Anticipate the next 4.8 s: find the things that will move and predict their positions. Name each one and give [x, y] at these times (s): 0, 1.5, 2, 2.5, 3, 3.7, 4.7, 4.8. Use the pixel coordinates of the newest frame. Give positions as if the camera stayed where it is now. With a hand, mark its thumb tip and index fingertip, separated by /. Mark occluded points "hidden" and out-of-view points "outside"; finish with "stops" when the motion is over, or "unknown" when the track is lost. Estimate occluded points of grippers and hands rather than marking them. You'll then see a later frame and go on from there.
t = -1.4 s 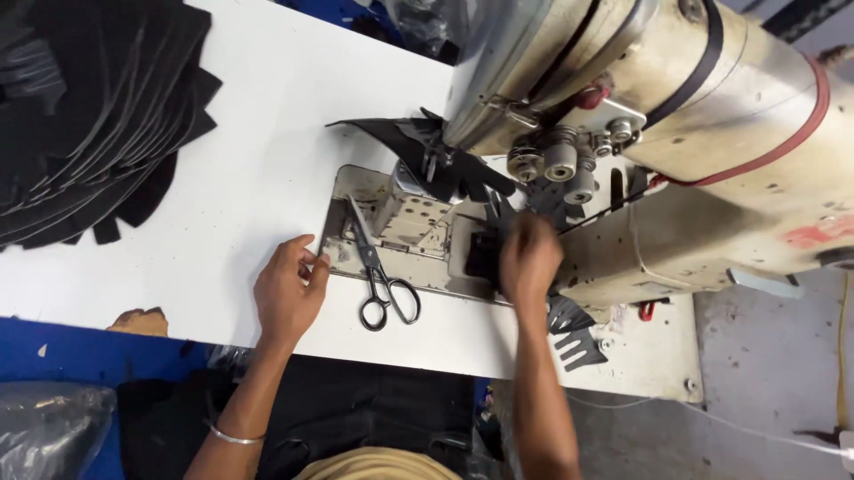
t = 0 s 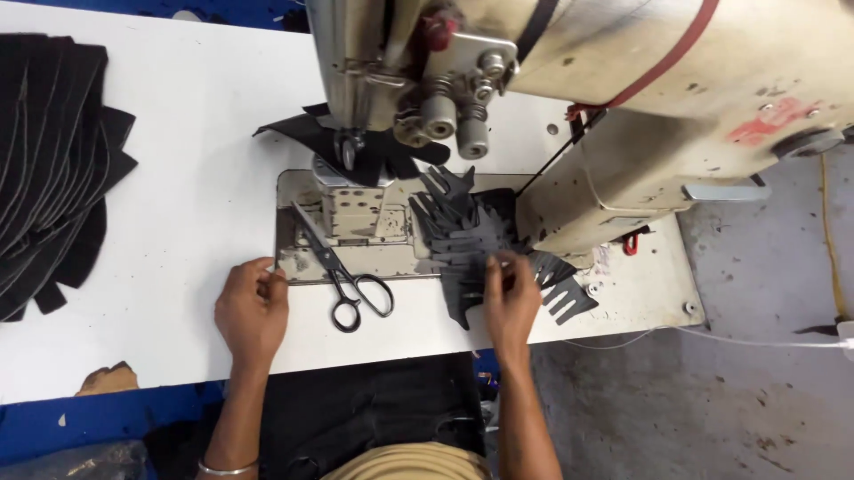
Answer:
black mesh shoe upper: [11, 113] outside outside [210, 338] [189, 350] [184, 339] [171, 440] [217, 441]
grey slotted overlay piece: [464, 287] hidden [407, 287] [456, 266] [229, 308] [197, 329] [146, 473] [235, 428]
left hand: [279, 273]/[271, 263] outside outside [178, 350]/[146, 339] [153, 357]/[135, 340] [177, 358]/[126, 344] outside/[97, 423] outside/[159, 410]

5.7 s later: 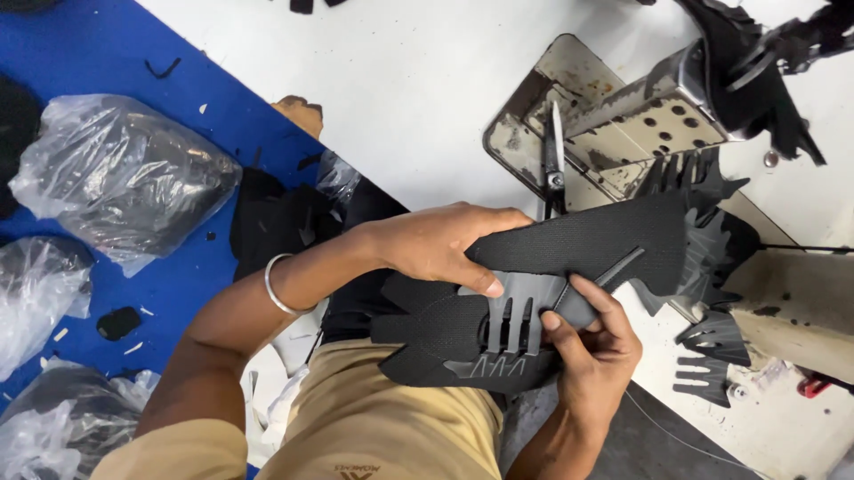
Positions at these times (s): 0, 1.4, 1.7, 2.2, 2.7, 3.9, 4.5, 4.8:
black mesh shoe upper: [520, 291] [507, 301] [504, 300] [500, 299] [503, 293] [502, 298] [493, 298] [494, 297]
grey slotted overlay piece: [518, 301] [508, 313] [504, 308] [500, 307] [502, 303] [497, 312] [495, 302] [496, 300]
left hand: [498, 298]/[538, 234] [502, 307]/[530, 255] [496, 303]/[523, 250] [492, 299]/[518, 255] [491, 297]/[520, 246] [501, 305]/[492, 268] [496, 296]/[501, 263] [494, 295]/[503, 254]
right hand: [547, 315]/[576, 280] [527, 324]/[549, 292] [523, 319]/[542, 285] [519, 319]/[539, 284] [522, 314]/[544, 281] [516, 324]/[555, 276] [514, 313]/[545, 264] [514, 311]/[546, 264]

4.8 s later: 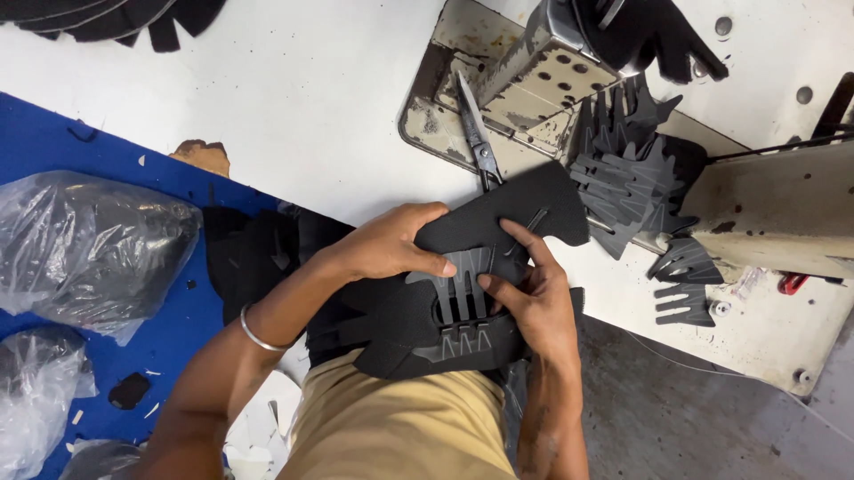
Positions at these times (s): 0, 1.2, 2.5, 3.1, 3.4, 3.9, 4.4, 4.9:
black mesh shoe upper: [456, 273] [455, 268] [451, 263] [454, 260] [458, 257] [458, 262] [485, 284] [486, 284]
grey slotted overlay piece: [459, 276] [457, 269] [454, 270] [457, 266] [462, 265] [460, 267] [494, 285] [486, 296]
left hand: [452, 273]/[457, 226] [449, 266]/[456, 225] [446, 266]/[450, 219] [448, 266]/[457, 223] [456, 260]/[459, 195] [452, 264]/[459, 224] [483, 281]/[493, 252] [485, 292]/[487, 245]
right hand: [480, 281]/[502, 225] [479, 273]/[500, 218] [478, 274]/[499, 216] [483, 271]/[503, 213] [487, 271]/[508, 213] [485, 271]/[506, 215] [521, 292]/[535, 234] [511, 304]/[539, 243]

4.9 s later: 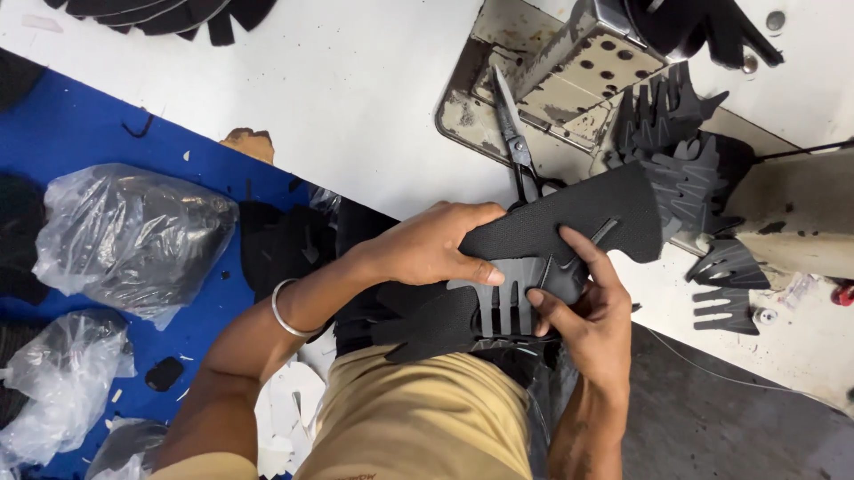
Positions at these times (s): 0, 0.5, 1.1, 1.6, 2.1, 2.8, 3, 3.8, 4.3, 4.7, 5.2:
black mesh shoe upper: [504, 273] [499, 275] [481, 291] [485, 290] [488, 288] [484, 289] [481, 287] [477, 284] [480, 275] [523, 229] [512, 156]
grey slotted overlay piece: [504, 285] [499, 286] [481, 287] [484, 283] [483, 285] [478, 285] [476, 284] [475, 297] [478, 292] [507, 250] [503, 162]
left hand: [502, 280]/[507, 234] [495, 280]/[506, 240] [474, 279]/[489, 265] [474, 276]/[483, 271] [474, 277]/[481, 270] [468, 279]/[475, 270] [466, 278]/[473, 270] [468, 285]/[480, 273] [474, 280]/[486, 265] [505, 229]/[541, 214] [514, 112]/[546, 112]
right hand: [531, 296]/[562, 234] [526, 295]/[554, 238] [577, 289]/[539, 251] [581, 272]/[536, 250] [581, 268]/[535, 249] [576, 267]/[531, 249] [571, 268]/[529, 249] [527, 290]/[524, 254] [505, 298]/[529, 248] [549, 265]/[599, 205] [549, 185]/[610, 115]

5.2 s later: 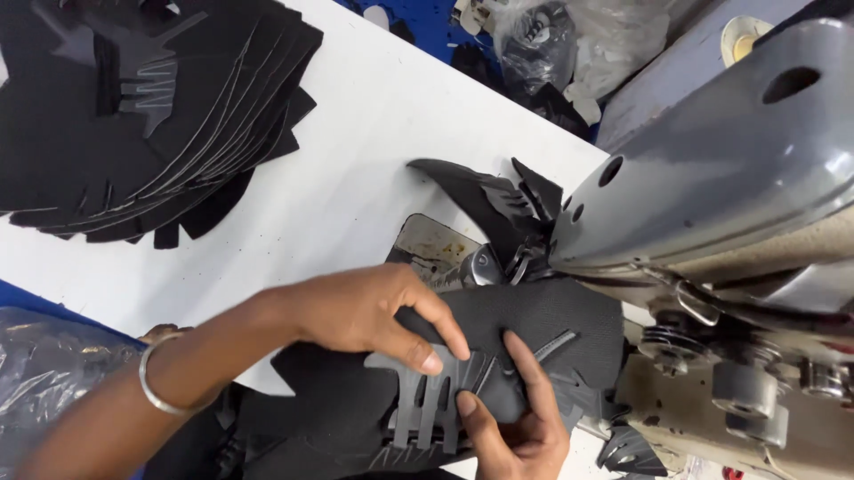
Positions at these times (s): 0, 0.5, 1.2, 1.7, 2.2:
black mesh shoe upper: [434, 384] [437, 339] [443, 295] [466, 314] [459, 316]
grey slotted overlay piece: [427, 389] [438, 334] [452, 289] [484, 298] [478, 361]
left hand: [435, 374]/[460, 360] [446, 321]/[472, 308] [456, 270]/[474, 255] [478, 287]/[489, 236] [498, 330]/[500, 297]
right hand: [465, 398]/[508, 340] [474, 342]/[522, 295] [486, 292]/[538, 260] [527, 330]/[538, 322] [503, 319]/[500, 302]

